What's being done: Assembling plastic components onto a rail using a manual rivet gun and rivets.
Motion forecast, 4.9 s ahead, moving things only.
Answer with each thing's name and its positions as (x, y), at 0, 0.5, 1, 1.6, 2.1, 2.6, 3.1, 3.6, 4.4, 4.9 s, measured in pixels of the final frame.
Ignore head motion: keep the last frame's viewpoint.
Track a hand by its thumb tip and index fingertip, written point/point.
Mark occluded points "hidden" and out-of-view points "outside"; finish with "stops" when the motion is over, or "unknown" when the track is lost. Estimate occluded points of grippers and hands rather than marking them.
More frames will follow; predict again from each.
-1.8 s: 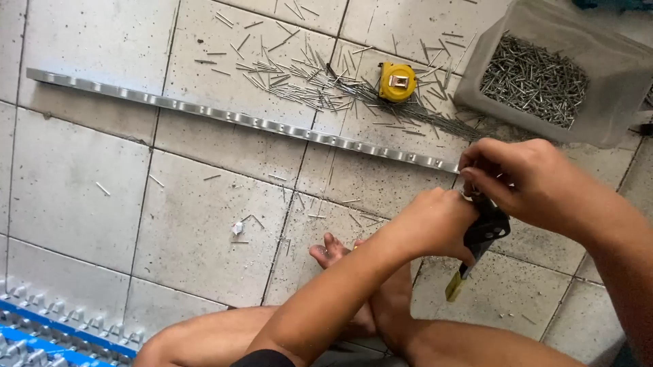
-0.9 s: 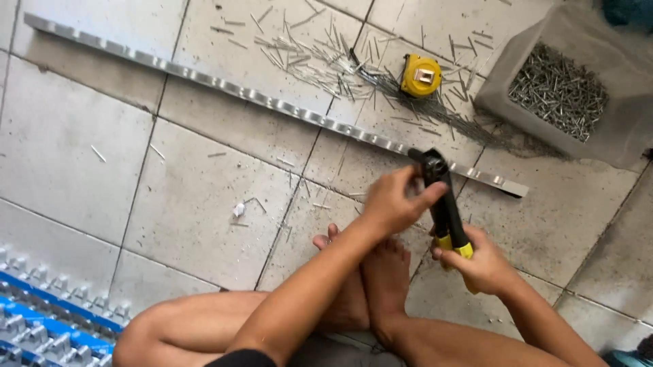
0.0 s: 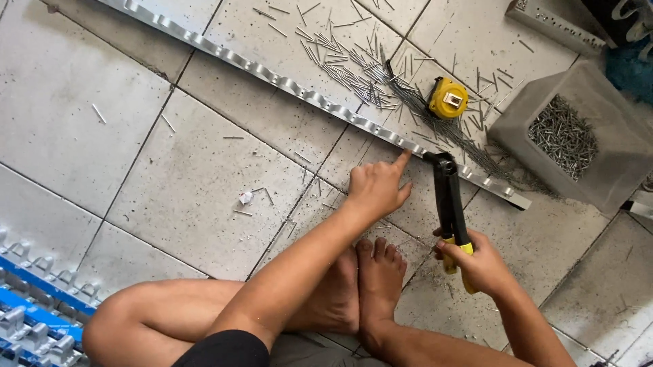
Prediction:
black rivet gun with yellow handles: (451, 211) (459, 206) (470, 214) (460, 206) (453, 209) (458, 213) (463, 217) (460, 211) (475, 214) (478, 216)
long metal rail with clips and blue film: (311, 99) (312, 102) (317, 93) (308, 100) (333, 108) (351, 105) (349, 101) (343, 98) (353, 106) (381, 114)
left hand: (409, 186)/(406, 153) (406, 188)/(409, 154) (417, 197)/(419, 161) (451, 160)/(466, 190) (431, 166)/(460, 198) (427, 166)/(463, 198) (429, 159)/(465, 195) (433, 157)/(467, 191) (460, 155)/(474, 190) (515, 210)/(488, 205)
right hand: (429, 247)/(434, 247) (444, 240)/(449, 247) (464, 250)/(475, 258) (445, 255)/(458, 259) (445, 249)/(453, 256) (460, 259)/(470, 254) (462, 284)/(491, 232) (460, 267)/(474, 239) (451, 258)/(464, 262) (459, 270)/(463, 258)

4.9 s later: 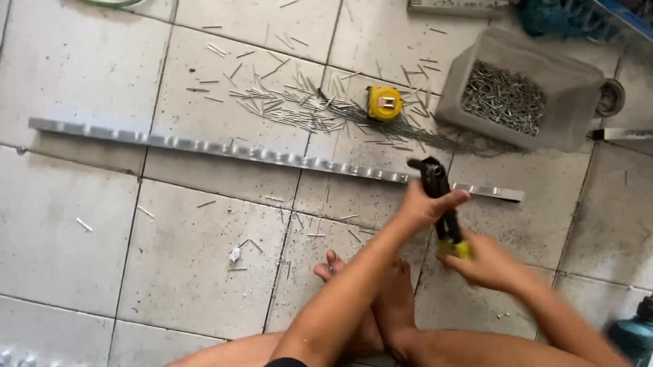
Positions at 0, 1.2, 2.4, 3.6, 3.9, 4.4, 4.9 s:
black rivet gun with yellow handles: (444, 209) (456, 226) (456, 233) (448, 189) (426, 202) (423, 196) (431, 191)
long metal rail with clips and blue film: (278, 159) (278, 159) (278, 159) (278, 159) (308, 152) (307, 151) (297, 157)
left hand: (468, 194)/(448, 196) (452, 252)/(439, 227) (448, 253)/(444, 221) (379, 165)/(358, 120) (348, 167)/(341, 136) (353, 158)/(352, 147) (383, 183)/(356, 144)
right hand: (444, 266)/(447, 253) (499, 92)/(494, 76) (464, 202)/(455, 196) (448, 240)/(437, 226) (432, 239)/(431, 242) (439, 224)/(438, 231) (446, 210)/(460, 237)

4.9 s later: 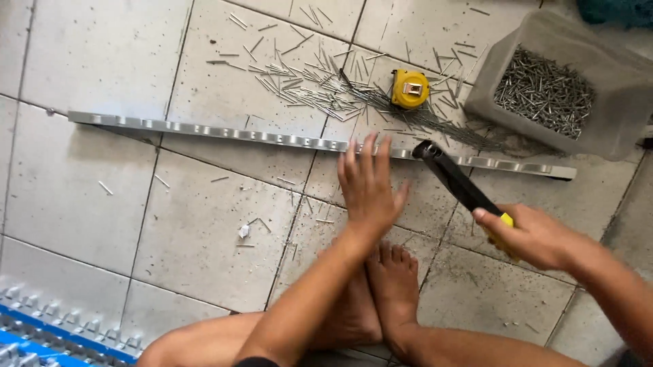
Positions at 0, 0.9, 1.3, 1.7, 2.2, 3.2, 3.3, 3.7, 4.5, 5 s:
black rivet gun with yellow handles: (464, 191) (454, 202) (453, 213) (446, 209) (457, 213) (485, 236) (487, 238) (480, 237) (438, 202) (447, 207)
long metal rail with clips and blue film: (321, 145) (308, 134) (309, 144) (300, 141) (337, 143) stops
left hand: (411, 178)/(385, 135) (427, 157)/(454, 182) (426, 162)/(451, 185) (415, 159)/(444, 181) (480, 196)/(457, 193) (491, 262)/(485, 223) (488, 265)/(483, 226) (468, 263)/(459, 227) (398, 194)/(382, 169) (392, 188)/(388, 153)
right hand: (478, 214)/(491, 243) (446, 255)/(458, 253) (445, 259)/(457, 252) (454, 269)/(460, 269) (453, 268)/(460, 261) (539, 91)/(542, 87) (493, 167)/(498, 163) (466, 194)/(478, 196) (442, 253)/(443, 253) (449, 251)/(457, 259)

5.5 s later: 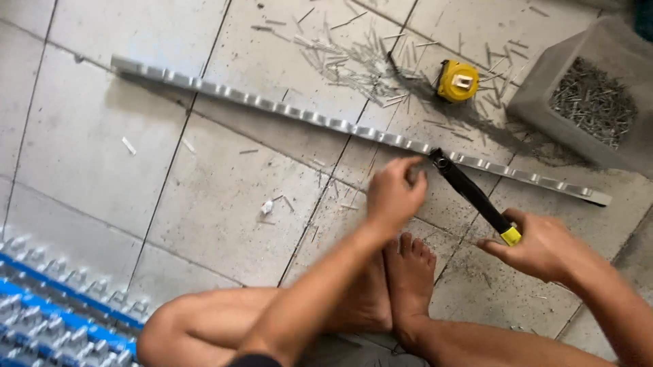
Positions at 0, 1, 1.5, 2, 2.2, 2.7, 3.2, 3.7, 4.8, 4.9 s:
black rivet gun with yellow handles: (474, 197) (472, 204) (477, 211) (472, 215) (467, 210) (506, 183) (524, 271) (513, 232) (511, 243) (508, 244)
long metal rail with clips and blue film: (359, 131) (344, 119) (362, 122) (375, 140) (384, 142) (363, 128) stops
left hand: (421, 176)/(421, 158) (455, 156)/(473, 177) (457, 164)/(477, 173) (453, 169)/(473, 183) (455, 167)/(473, 186) (524, 202)/(498, 171) (546, 320)/(511, 273) (506, 263)/(495, 229) (488, 264)/(492, 230) (485, 266)/(488, 232)
right hand: (481, 246)/(502, 225) (478, 259)/(485, 251) (490, 268)/(488, 261) (466, 271)/(472, 269) (460, 260)/(469, 259) (567, 273)/(569, 282) (549, 73)/(557, 69) (546, 174)/(553, 160) (530, 205)/(519, 165) (527, 205)/(518, 167)

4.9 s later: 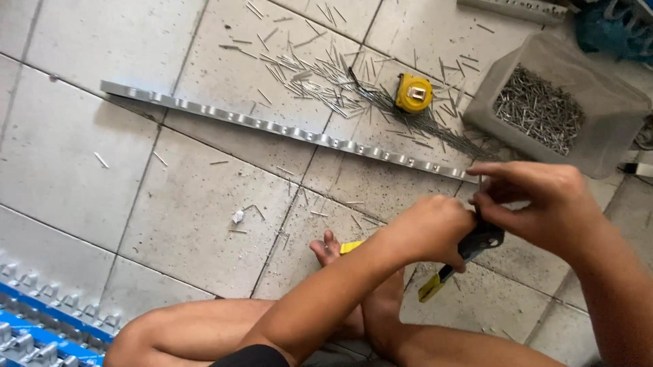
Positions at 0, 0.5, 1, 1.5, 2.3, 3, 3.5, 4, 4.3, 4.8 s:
black rivet gun with yellow handles: (474, 245) (439, 196) (436, 206) (438, 204) (436, 214) (432, 206) (451, 182) (482, 240) stops
long metal rail with clips and blue film: (345, 146) (345, 146) (345, 146) (310, 138) (341, 140) (360, 155) (468, 175) stops
small silver rivet: (480, 183) (399, 143) (395, 162) hidden hidden hidden hidden hidden hidden hidden
left hand: (455, 267)/(457, 235) (454, 168)/(446, 176) (431, 170)/(433, 184) (418, 168)/(435, 182) (401, 169)/(428, 183) (406, 172)/(432, 186) (464, 199)/(448, 178) (494, 274)/(487, 244) (492, 270)/(483, 241) (486, 269)/(478, 234)
right hand: (484, 206)/(472, 172) (438, 277)/(431, 230) (452, 264)/(447, 251) (445, 257)/(460, 250) (450, 278)/(451, 237) (436, 255)/(443, 250) (539, 206)/(537, 194) (520, 115)/(524, 97) (516, 105)/(522, 90) (567, 112)/(563, 94)

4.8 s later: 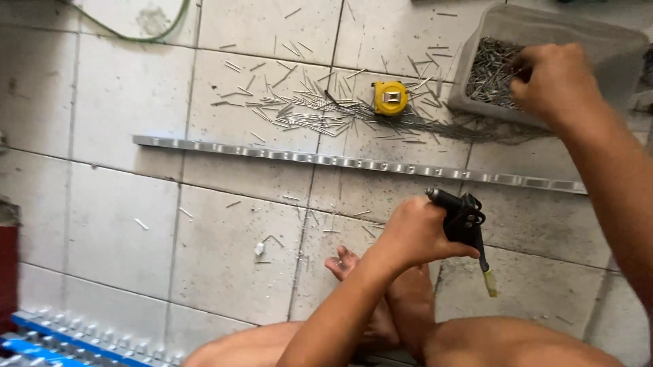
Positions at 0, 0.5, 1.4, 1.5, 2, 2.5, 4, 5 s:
black rivet gun with yellow handles: (465, 226) (460, 227) (396, 204) (400, 202) (417, 186) (423, 197) (433, 203) (467, 229)
long metal rail with clips and blue film: (365, 165) (365, 165) (290, 170) (297, 170) (318, 163) (328, 162) (391, 163) (391, 163)
left hand: (472, 254)/(460, 221) (455, 244)/(441, 219) (380, 168)/(390, 187) (380, 163)/(393, 179) (389, 151)/(415, 170) (386, 166)/(411, 176) (450, 235)/(441, 203) (458, 254)/(448, 219)
right hand: (524, 83)/(516, 66) (430, 186)/(408, 167) (401, 248)/(416, 237) (408, 245)/(424, 235) (428, 233)/(442, 230) (454, 246)/(464, 228) (492, 85)/(496, 76) (434, 190)/(405, 171)

